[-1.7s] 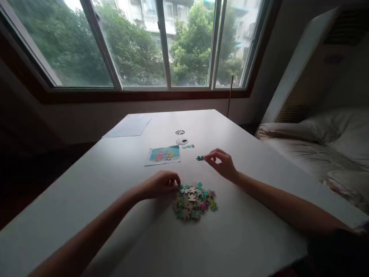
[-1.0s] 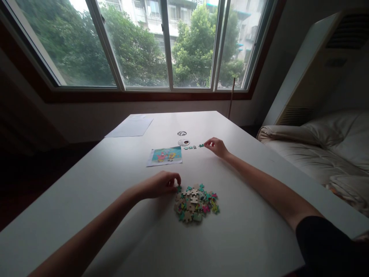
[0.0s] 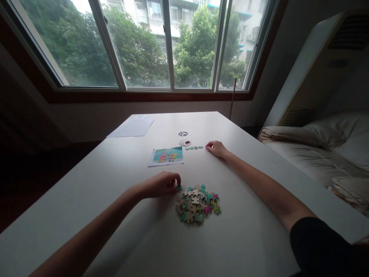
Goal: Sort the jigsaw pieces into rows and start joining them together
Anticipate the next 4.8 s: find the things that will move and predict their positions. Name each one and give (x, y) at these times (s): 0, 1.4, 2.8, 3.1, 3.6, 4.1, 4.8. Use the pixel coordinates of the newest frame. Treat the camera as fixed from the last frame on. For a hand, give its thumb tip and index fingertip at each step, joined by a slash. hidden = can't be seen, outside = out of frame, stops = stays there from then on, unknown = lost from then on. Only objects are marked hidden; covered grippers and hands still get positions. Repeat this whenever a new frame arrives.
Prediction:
teal knobbed jigsaw piece: (179, 189) (193, 181) (189, 163) stops
dark patterned jigsaw piece: (196, 148) (196, 148) (196, 148) (196, 148) (195, 147) (191, 155) (187, 152)
left hand: (176, 190)/(179, 188) (193, 182)/(191, 181) (178, 181)/(180, 182) stops
right hand: (207, 148)/(206, 148) (198, 183)/(196, 181) (193, 163)/(192, 163) (191, 163)/(190, 163) (198, 149)/(195, 145) (193, 156)/(191, 155) (201, 146)/(200, 144)

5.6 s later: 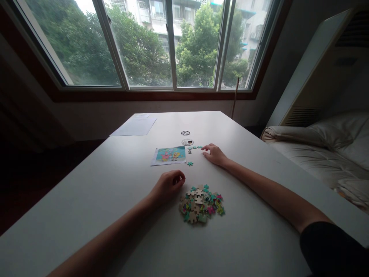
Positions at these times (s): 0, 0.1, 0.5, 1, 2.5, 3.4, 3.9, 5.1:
left hand: (182, 181)/(184, 182) (182, 181)/(184, 182) (182, 181)/(184, 182) (183, 182)/(185, 183) (187, 182)/(187, 181) (186, 186)/(186, 186) (186, 185)/(186, 187) (199, 187)/(201, 186)
right hand: (205, 153)/(202, 150) (206, 155)/(203, 153) (205, 150)/(201, 147) (206, 152)/(202, 148) (210, 165)/(207, 165) (202, 161)/(201, 161) (206, 163)/(203, 161) (212, 189)/(211, 181)

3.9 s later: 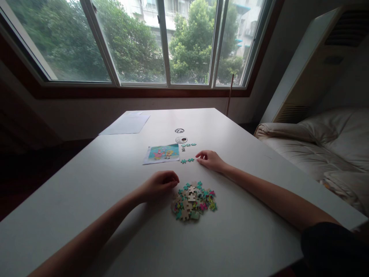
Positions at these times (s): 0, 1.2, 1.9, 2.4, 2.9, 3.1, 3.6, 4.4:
pink and teal jigsaw piece: hidden (200, 180) (198, 184) (186, 167) stops
left hand: (178, 183)/(177, 185) (190, 185)/(192, 184) (192, 186)/(194, 185) (180, 169)/(182, 169) (179, 170)/(181, 170) (178, 169)/(179, 170) (183, 167)/(183, 169) (179, 170)/(180, 172)
right hand: (198, 160)/(196, 158) (203, 187)/(202, 178) (201, 191)/(200, 180) (207, 180)/(204, 175) (209, 179)/(205, 177) (208, 179)/(204, 177) (209, 179)/(204, 177) (216, 215)/(217, 201)

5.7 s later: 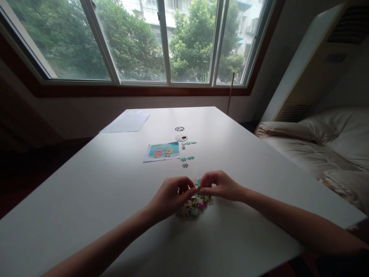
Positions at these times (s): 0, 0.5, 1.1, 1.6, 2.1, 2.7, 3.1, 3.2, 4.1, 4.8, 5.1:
yellow-green jigsaw piece: (198, 189) (196, 182) (198, 183) (205, 167) (190, 172) (186, 171) stops
left hand: (195, 191)/(194, 193) (194, 182)/(192, 186) (198, 184)/(195, 189) (175, 171)/(174, 176) (176, 172)/(174, 177) (180, 179)/(185, 173) (180, 179)/(185, 172) (180, 179)/(185, 172) (180, 179)/(186, 170) (179, 178)/(183, 174) (190, 195)/(196, 182)
right hand: (200, 194)/(201, 190) (204, 182)/(203, 180) (205, 186)/(202, 185) (212, 170)/(210, 169) (195, 173)/(194, 173) (190, 170)/(189, 169) (186, 165)/(186, 164) (185, 165)/(186, 164) (189, 160)/(188, 159) (211, 186)/(204, 181) (207, 194)/(197, 186)

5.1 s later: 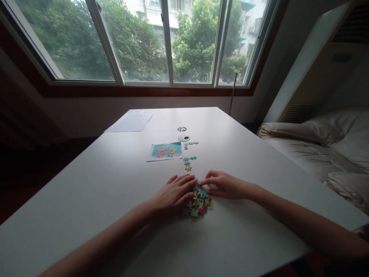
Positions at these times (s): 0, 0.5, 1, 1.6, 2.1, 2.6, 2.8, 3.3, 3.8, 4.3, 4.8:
pale green jigsaw piece: hidden hidden hidden (200, 184) (203, 178) (212, 164) (211, 164) (198, 148) (191, 148) stops
left hand: (193, 194)/(199, 182) (194, 202)/(200, 189) (188, 182)/(191, 183) (198, 187)/(197, 190) (192, 184)/(192, 187) (182, 181)/(181, 185) stops
right hand: (210, 193)/(200, 186) (215, 194)/(210, 189) (215, 193)/(215, 190) (204, 193)/(199, 180) (207, 184)/(205, 175) (216, 169)/(215, 163) (214, 169)/(214, 162) (199, 150)/(199, 147) (190, 149)/(190, 147) (190, 146)/(190, 145) (185, 144)/(185, 143)

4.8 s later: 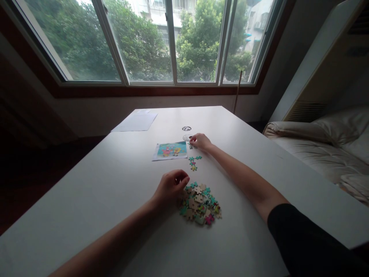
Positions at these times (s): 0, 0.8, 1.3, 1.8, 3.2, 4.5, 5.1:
teal straight-edged jigsaw piece: hidden hidden hidden hidden (202, 189) (196, 177) (206, 160)
right hand: (191, 143)/(190, 143) (199, 140)/(200, 140) (197, 141)/(197, 141) (195, 147)/(195, 146) (205, 190)/(205, 187) (202, 180)/(201, 179) (212, 162)/(211, 162)

